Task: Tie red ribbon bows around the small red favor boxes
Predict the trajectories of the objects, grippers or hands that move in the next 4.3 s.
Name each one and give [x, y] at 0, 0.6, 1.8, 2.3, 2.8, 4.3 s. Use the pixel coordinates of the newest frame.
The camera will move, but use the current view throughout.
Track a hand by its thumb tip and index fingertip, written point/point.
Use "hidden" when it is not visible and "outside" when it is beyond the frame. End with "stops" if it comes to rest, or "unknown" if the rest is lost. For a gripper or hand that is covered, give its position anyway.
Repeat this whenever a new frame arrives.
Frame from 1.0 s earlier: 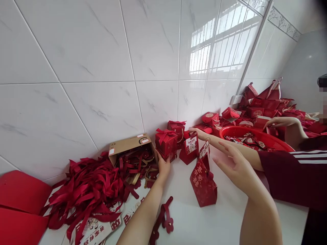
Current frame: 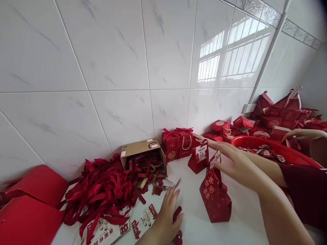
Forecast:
small red pouch box with gold lettering: [215, 197] [215, 197] [215, 197] [215, 197] [215, 197] [181, 176]
left hand: [182, 211]/[180, 189] [179, 217]/[180, 199] [177, 219]/[180, 200] [177, 220]/[180, 201] [177, 218]/[180, 204] outside
right hand: [210, 158]/[207, 142] [175, 145]/[177, 133] [182, 137]/[185, 137] [181, 143]/[183, 142] [178, 156]/[180, 149] [184, 182]/[188, 172]

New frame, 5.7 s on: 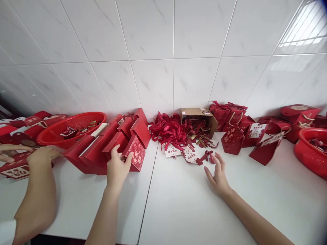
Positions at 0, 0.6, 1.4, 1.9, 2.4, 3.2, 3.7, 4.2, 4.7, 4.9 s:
red floral pouch box with large characters: [134, 153] [188, 193] [190, 192] [195, 191] [195, 191] [195, 191] [194, 194] [186, 198] [198, 212] [201, 226]
red handle strap: hidden hidden hidden [221, 180] outside outside outside [203, 230] [201, 219] [201, 215]
left hand: [132, 154]/[119, 145] [177, 184]/[169, 162] [181, 183]/[185, 182] [176, 176]/[177, 168] [204, 214]/[221, 222] [195, 213]/[205, 221] [187, 187]/[186, 174] [184, 192]/[186, 183] [189, 203]/[209, 203] [186, 211]/[218, 218]
right hand: [207, 167]/[212, 154] [195, 183]/[196, 176] [199, 164]/[193, 159] [216, 175]/[209, 177] [217, 226]/[211, 243] [209, 227]/[199, 235] [205, 202]/[201, 206] [197, 193]/[193, 189] [192, 202]/[200, 209] [194, 207]/[202, 212]

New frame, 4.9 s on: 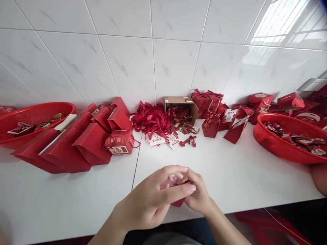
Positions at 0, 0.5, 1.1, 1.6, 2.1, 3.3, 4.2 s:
red floral pouch box with large characters: [178, 199] [183, 204] [182, 196] [186, 190] [186, 186] [187, 182] [204, 164]
red handle strap: [180, 192] [178, 182] [178, 184] [173, 194] [174, 198] [178, 205] [218, 154]
left hand: [165, 190]/[192, 189] [167, 178]/[186, 177] [178, 176]/[182, 173] [173, 189]/[178, 184] [171, 195]/[179, 188] [171, 199]/[180, 194] [185, 177]/[182, 157]
right hand: [175, 186]/[181, 189] [178, 194]/[190, 190] [180, 197]/[189, 196] [180, 199]/[189, 202] [181, 198]/[185, 203] [186, 193]/[188, 203] [212, 156]/[214, 159]

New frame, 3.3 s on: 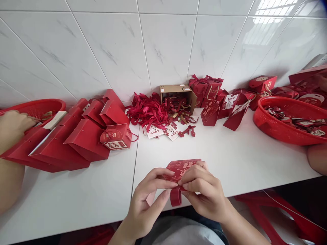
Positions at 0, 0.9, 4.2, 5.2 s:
red window box with card and gold strap: [237, 116] [237, 116] hidden [219, 181]
red floral pouch box with large characters: [184, 174] [202, 153] [200, 105] [200, 105]
red handle strap: [176, 197] [217, 142] hidden hidden
left hand: [168, 192]/[177, 186] [184, 167]/[180, 148] [181, 168]/[184, 158] [189, 169]/[183, 164]
right hand: [184, 184]/[186, 195] [211, 145]/[213, 148] unknown

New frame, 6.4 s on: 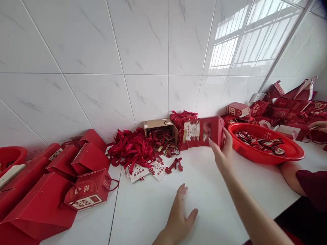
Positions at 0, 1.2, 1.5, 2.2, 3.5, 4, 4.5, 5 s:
red window box with card and gold strap: [203, 132] [182, 139] stops
white printed wedding card: hidden [137, 175] [138, 176] [148, 210] [172, 204] [145, 235] [142, 239] [147, 235]
plain red window box: [43, 206] [43, 206] [43, 206] [41, 209] [144, 242] outside outside [152, 244]
left hand: [196, 209]/[185, 186] [147, 182]/[150, 178] [134, 172]/[131, 167] [49, 205]/[3, 206] [122, 244]/[126, 236] [136, 237]/[125, 221] [92, 240]/[94, 225] [138, 234]/[137, 231]
right hand: [210, 141]/[223, 128] [184, 182]/[182, 172] [178, 197]/[174, 190] [170, 199]/[168, 192] [182, 192]/[180, 184] [146, 206]/[155, 219] [148, 214]/[153, 219] [176, 166]/[172, 169]

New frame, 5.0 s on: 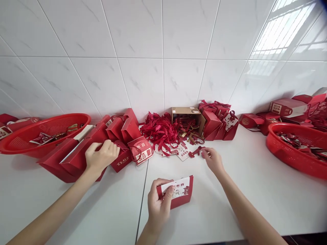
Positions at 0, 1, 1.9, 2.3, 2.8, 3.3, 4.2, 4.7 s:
white printed wedding card: [177, 189] [214, 236] [201, 219] [190, 201] [187, 207] [192, 212] [198, 217] [194, 218]
plain red window box: [178, 197] [184, 207] [181, 209] [189, 212] [190, 214] [183, 201] [188, 204] [185, 202]
red strap with flower end: [197, 151] [206, 195] [210, 205] [195, 207] [196, 207] [209, 211] [229, 205] [213, 220]
left hand: [171, 185]/[169, 184] outside [194, 227]/[197, 231] [182, 202]/[183, 197] [183, 208]/[186, 202] [198, 226]/[185, 229] [201, 229]/[194, 235] [201, 230]/[193, 232]
right hand: [202, 148]/[197, 150] [227, 204]/[224, 211] [236, 219]/[230, 222] [199, 201]/[195, 205] [195, 203]/[198, 202] [202, 230]/[206, 215] [231, 206]/[247, 196] [203, 217]/[199, 214]

